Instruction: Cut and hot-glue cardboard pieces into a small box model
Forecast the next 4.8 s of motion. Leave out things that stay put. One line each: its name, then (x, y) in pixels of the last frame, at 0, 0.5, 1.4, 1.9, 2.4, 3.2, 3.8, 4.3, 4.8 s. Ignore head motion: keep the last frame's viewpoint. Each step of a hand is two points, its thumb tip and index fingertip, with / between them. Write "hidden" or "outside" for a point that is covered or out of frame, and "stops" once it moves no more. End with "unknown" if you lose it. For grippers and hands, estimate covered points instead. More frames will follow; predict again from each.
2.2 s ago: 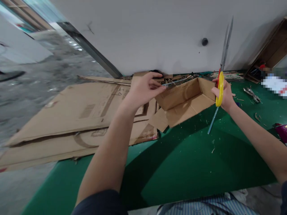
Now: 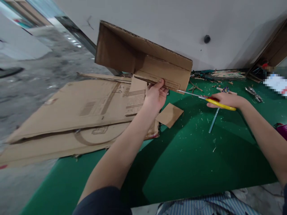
open cardboard box model: (143, 57) (144, 58) (145, 61) (143, 59) (145, 61) (144, 60) (147, 63) (146, 61) (141, 52)
yellow and red scissors: (204, 98) (203, 98) (200, 99) (199, 99) stops
left hand: (164, 80)/(158, 79) (165, 81)/(160, 80) (165, 81)/(159, 81) (164, 80)/(158, 80) (166, 80)/(160, 82) (161, 75)/(156, 79) (163, 77)/(158, 79) (163, 77)/(159, 78) (155, 73)/(148, 74)
right hand: (206, 107)/(214, 105) (204, 106)/(214, 105) (201, 108)/(212, 107) (199, 109)/(210, 108) stops

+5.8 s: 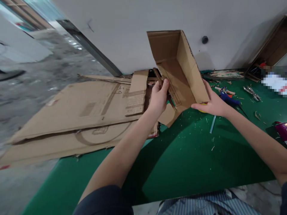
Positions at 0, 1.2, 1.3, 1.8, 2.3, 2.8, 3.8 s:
open cardboard box model: (178, 73) (180, 111) (181, 110) (179, 110) (203, 89) (213, 96) (192, 109)
small square cardboard piece: (168, 116) (168, 116) (168, 116) (168, 116) (168, 116) (150, 92) (194, 78)
narrow cardboard strip: (161, 82) (141, 67) (148, 65) (171, 60) hidden hidden hidden
left hand: (168, 79)/(169, 81) (147, 65)/(140, 57) (152, 68)/(145, 59) (173, 66)/(172, 55) (165, 112)/(163, 104) (148, 90)/(143, 85) (195, 105)/(200, 74)
right hand: (193, 104)/(196, 75) (200, 114)/(194, 106) (201, 114)/(196, 107) (202, 115)/(203, 114) (223, 77)/(224, 73) (219, 79)/(217, 60) (200, 56)/(187, 69)

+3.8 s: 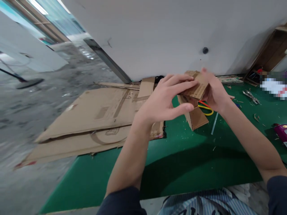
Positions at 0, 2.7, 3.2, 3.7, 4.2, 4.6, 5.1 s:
open cardboard box model: (194, 110) (197, 118) (197, 116) (193, 97) stops
small square cardboard piece: (195, 85) (199, 89) (199, 91) (196, 92) (197, 91) (197, 91) (195, 92)
left hand: (196, 107)/(200, 82) (197, 117)/(190, 82) (198, 118)/(190, 82) (194, 125)/(189, 84) (196, 116)/(192, 83) (197, 114)/(199, 88) (198, 112)/(196, 90)
right hand: (199, 68)/(190, 77) (205, 64)/(196, 77) (201, 69)/(192, 79) (204, 69)/(190, 79) (206, 69)/(190, 78) (203, 72)/(191, 79) (201, 72)/(190, 80)

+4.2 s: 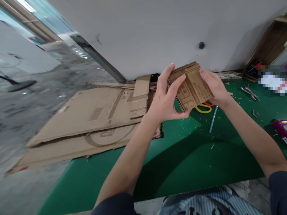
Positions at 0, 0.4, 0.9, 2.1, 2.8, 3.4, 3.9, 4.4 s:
open cardboard box model: (190, 94) (191, 94) (190, 94) (176, 82) (167, 79) (165, 79) (169, 82) (185, 98)
yellow and red scissors: (201, 107) (201, 107) (201, 107) (193, 100) (202, 95) (203, 95) (203, 95) (208, 88)
small square cardboard piece: (191, 87) (191, 87) (190, 88) (177, 79) (169, 75) (166, 75) (170, 78) (177, 81)
left hand: (193, 114)/(188, 79) (194, 112)/(195, 85) (195, 110)/(192, 87) (183, 100)/(177, 77) (177, 96)/(166, 73) (175, 94)/(164, 72) (178, 96)/(169, 76) (180, 108)/(174, 76)
right hand: (201, 63)/(186, 74) (199, 67)/(186, 75) (197, 67)/(185, 76) (204, 108)/(202, 97) (203, 104)/(205, 101) (203, 105)/(203, 102) (204, 104)/(204, 103) (206, 97)/(216, 96)

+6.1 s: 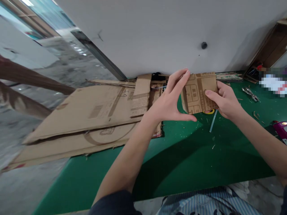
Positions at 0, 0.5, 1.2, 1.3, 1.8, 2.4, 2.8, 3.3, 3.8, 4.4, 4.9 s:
open cardboard box model: (184, 100) (185, 100) (185, 100) (185, 100) (184, 100) (184, 100) (184, 100) (179, 96) (177, 98) stops
yellow and red scissors: (208, 112) (208, 112) (208, 112) (208, 112) (208, 112) (208, 112) (208, 112) (208, 112) (200, 95) (198, 93) (198, 93)
small square cardboard piece: (201, 93) (202, 93) (201, 93) (201, 93) (201, 92) (201, 92) (200, 91) (171, 68) (172, 72) stops
left hand: (192, 128)/(192, 72) (191, 126)/(191, 73) (192, 125)/(194, 80) (193, 125)/(193, 79) (192, 126)/(192, 76) (195, 122)/(193, 77) (195, 120)/(192, 77) (162, 89)/(156, 62) (166, 89)/(161, 66) (165, 91)/(163, 65) (165, 89)/(163, 65)
right hand: (202, 91)/(200, 84) (204, 92)/(201, 84) (203, 92)/(200, 85) (203, 91)/(201, 85) (203, 89)/(200, 82) (202, 89)/(199, 80) (202, 88)/(200, 82) (199, 96)/(198, 89) (201, 111)/(200, 105) (238, 74)/(238, 76) (237, 81)/(237, 82)

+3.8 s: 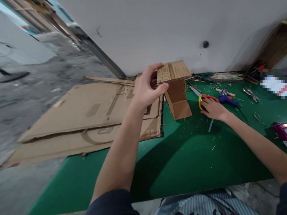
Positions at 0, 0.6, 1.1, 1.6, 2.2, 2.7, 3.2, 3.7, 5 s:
open cardboard box model: (178, 98) (178, 97) (177, 98) (177, 98) (177, 97) (177, 98) (177, 98) (177, 98) (174, 89)
small square cardboard piece: (174, 72) (174, 71) (173, 71) (174, 71) (174, 71) (174, 71) (174, 71) (175, 71) (197, 124)
thin small stick: hidden hidden hidden hidden hidden hidden hidden (252, 70) (210, 88)
left hand: (166, 89)/(162, 65) (166, 91)/(164, 64) (166, 89)/(164, 64) (166, 89)/(164, 64) (166, 89)/(164, 64) (166, 88)/(164, 64) (166, 88)/(165, 64) (167, 89)/(165, 64) (170, 81)/(149, 61)
right hand: (201, 111)/(200, 105) (240, 74)/(239, 76) (238, 81)/(238, 83) (239, 80)/(241, 78) (239, 78)/(241, 78) (239, 78)/(242, 76) (247, 75)/(248, 75) (247, 73)/(251, 68) (208, 70)/(208, 75)

